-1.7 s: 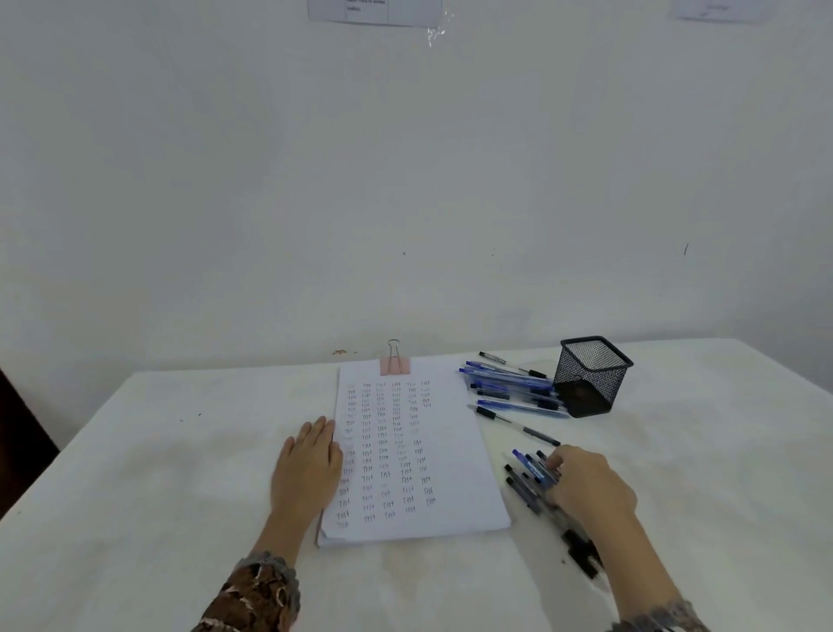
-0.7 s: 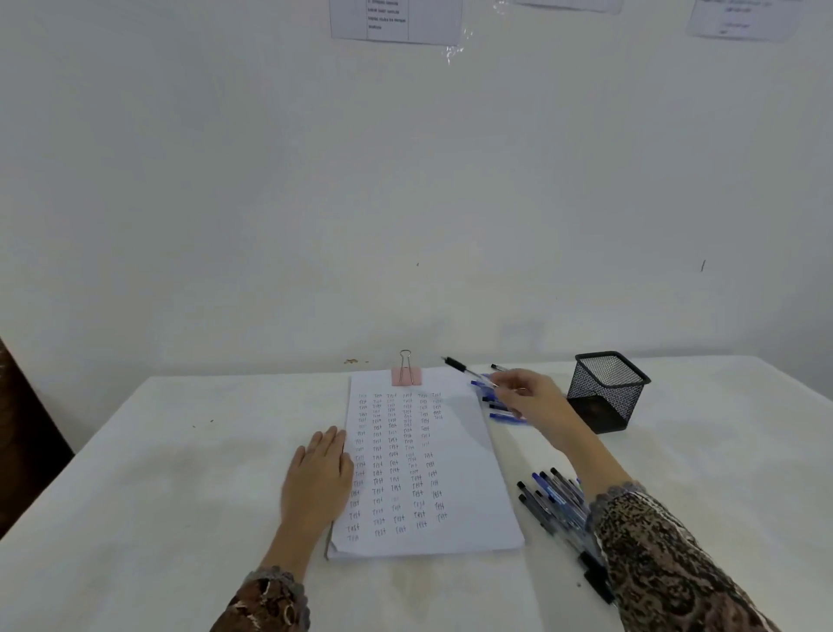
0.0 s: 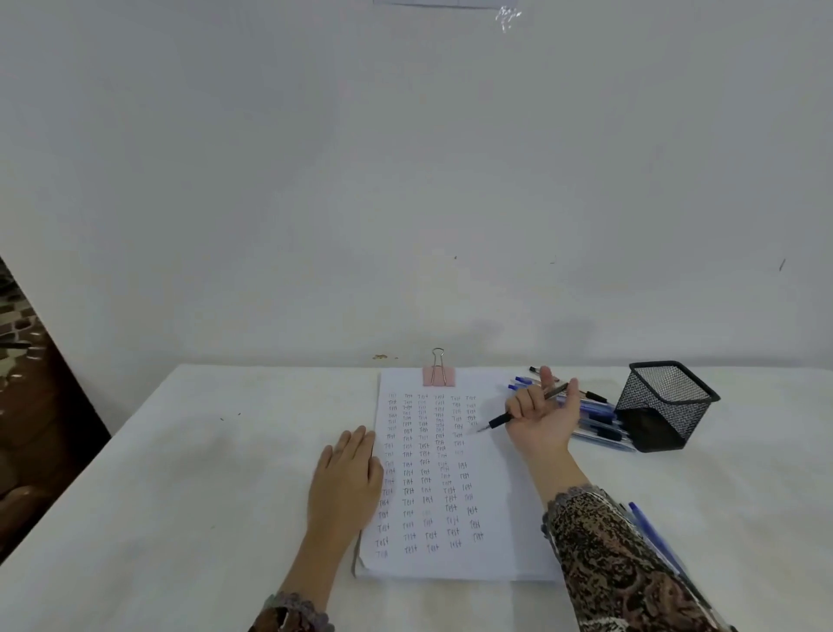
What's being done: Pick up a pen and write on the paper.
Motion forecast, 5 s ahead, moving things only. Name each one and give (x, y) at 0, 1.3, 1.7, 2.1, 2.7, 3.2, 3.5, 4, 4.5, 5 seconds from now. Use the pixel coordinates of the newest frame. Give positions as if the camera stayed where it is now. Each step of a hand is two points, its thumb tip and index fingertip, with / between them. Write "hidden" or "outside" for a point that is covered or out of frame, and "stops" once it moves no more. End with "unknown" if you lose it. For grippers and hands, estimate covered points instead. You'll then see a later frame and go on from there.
clear pen with black grip: (527, 407) (504, 396) (511, 395) (509, 396) (509, 396) (518, 396) (524, 435) (598, 461) (646, 535) hidden
right hand: (570, 373)/(542, 373) (476, 413)/(498, 401) (480, 413)/(502, 404) (483, 412)/(504, 404) (484, 411)/(503, 405) (535, 380)/(512, 385) (552, 400)/(528, 396) (597, 463)/(591, 456) (623, 521)/(611, 498) (563, 439)/(561, 435)

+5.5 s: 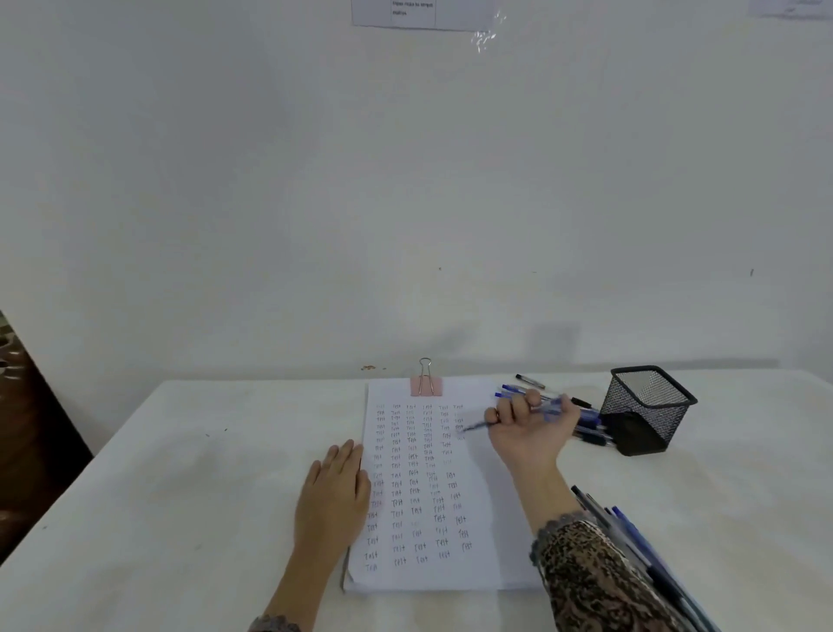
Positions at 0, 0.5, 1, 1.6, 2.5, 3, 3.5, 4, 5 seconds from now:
blue ballpoint pen: (518, 417) (503, 405) (499, 413) (494, 413) (497, 409) (519, 404) (523, 456) (615, 511) hidden
right hand: (558, 392)/(534, 409) (521, 384)/(481, 386) (472, 427)/(494, 414) (470, 429)/(491, 424) (474, 425)/(492, 422) (510, 383)/(500, 412) (534, 436)/(523, 446) (610, 511)/(605, 513) (535, 419)/(537, 405)

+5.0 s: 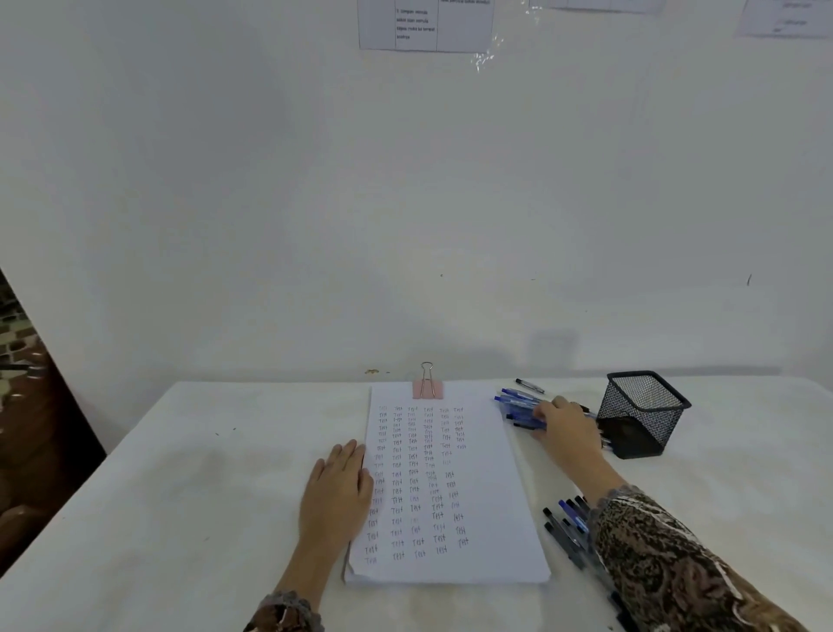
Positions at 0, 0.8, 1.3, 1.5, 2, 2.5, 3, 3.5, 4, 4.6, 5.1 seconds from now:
blue ballpoint pen: (549, 425) (512, 429) (500, 416) (509, 424) (494, 423) (500, 423) (501, 422) (524, 419) (533, 438) (598, 511) (599, 513)
right hand: (533, 423)/(536, 409) (558, 393)/(524, 388) (470, 413)/(485, 410) (478, 429)/(499, 425) (469, 439)/(491, 432) (473, 437)/(493, 433) (477, 435)/(496, 431) (529, 390)/(515, 420) (551, 420)/(533, 414) (605, 521)/(595, 493) (554, 441)/(542, 436)

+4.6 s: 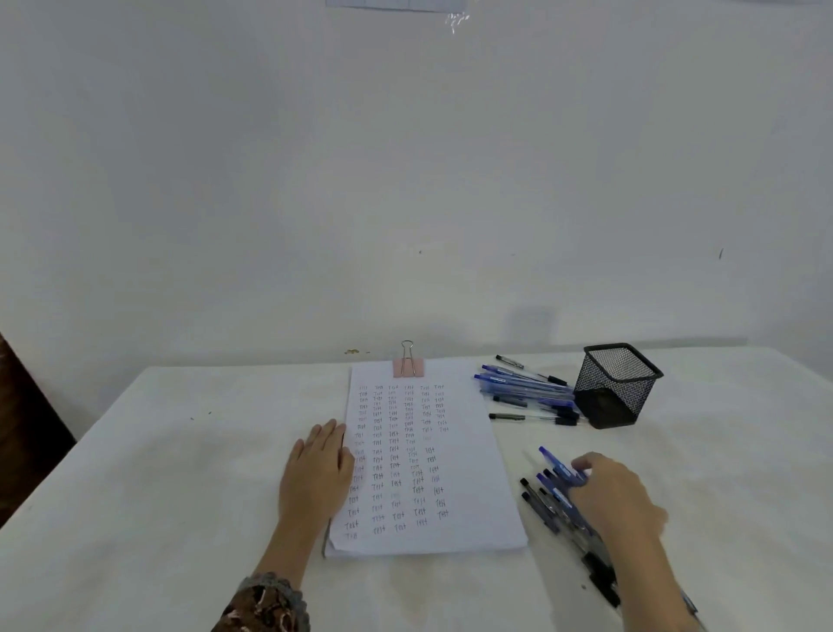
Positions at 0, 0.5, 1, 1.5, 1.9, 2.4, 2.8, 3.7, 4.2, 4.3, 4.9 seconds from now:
clear pen with black grip: (534, 418) (532, 418) (506, 372) (485, 410) (501, 406) (503, 400) (478, 398) (477, 399) (474, 400) (475, 400) (502, 404)
right hand: (580, 487)/(571, 462) (533, 414)/(521, 410) (504, 343)/(487, 356) (507, 363)/(482, 361) (474, 391)/(480, 388) (466, 414)/(489, 410) (448, 424)/(468, 415) (450, 423)/(469, 418) (451, 422)/(468, 417) (453, 421)/(469, 416) (500, 392)/(488, 390)

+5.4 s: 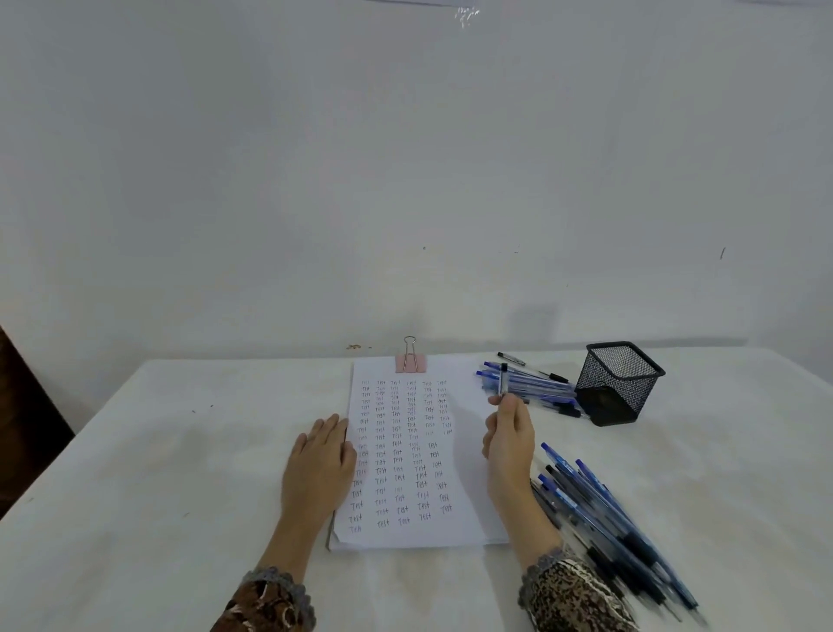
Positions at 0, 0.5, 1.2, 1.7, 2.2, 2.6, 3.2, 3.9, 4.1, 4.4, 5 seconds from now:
clear pen with black grip: (504, 397) (591, 479) hidden hidden hidden hidden hidden hidden hidden hidden hidden
clear pen with black grip: hidden hidden hidden (514, 581) (560, 572) (566, 553) (558, 551) stops
blue ballpoint pen: hidden hidden hidden hidden hidden (538, 390) (548, 391) (557, 341) (519, 388) (496, 406) (496, 398)
right hand: (509, 396)/(486, 403) (588, 469)/(585, 471) (566, 440)/(565, 431) (505, 431)/(514, 436) (530, 519)/(549, 522) (545, 530)/(540, 526) (555, 389)/(556, 383) (574, 318)/(564, 320) (565, 364)/(547, 368) (505, 361)/(498, 356) (461, 400)/(477, 396)

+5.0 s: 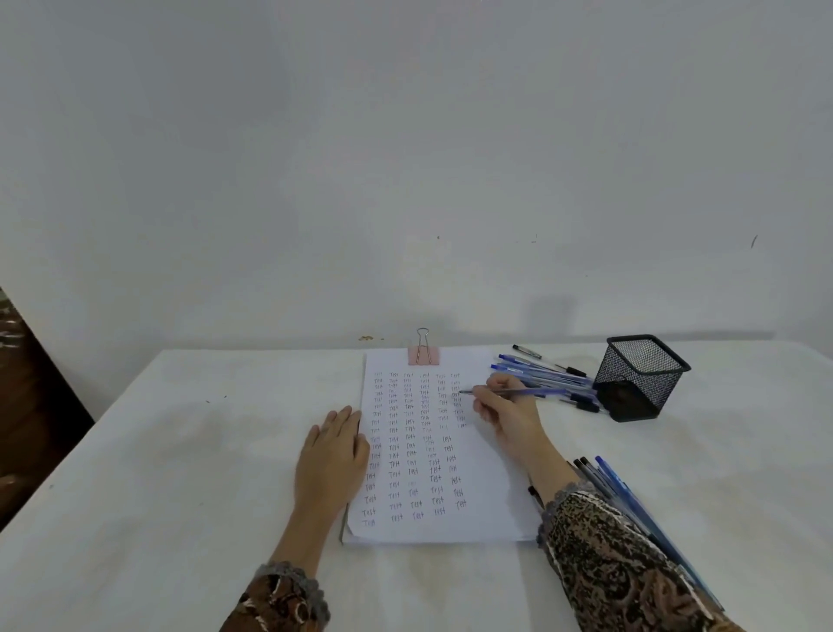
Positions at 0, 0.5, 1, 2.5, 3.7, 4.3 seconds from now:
blue ballpoint pen: (513, 392) (497, 399) (497, 398) (521, 387) hidden hidden
clear pen with black end: hidden hidden hidden hidden (557, 392) (546, 359)
right hand: (476, 393)/(492, 390) (466, 420)/(487, 412) (468, 418)/(488, 411) (536, 367)/(524, 358) (593, 386)/(589, 389) (528, 350)/(534, 357)

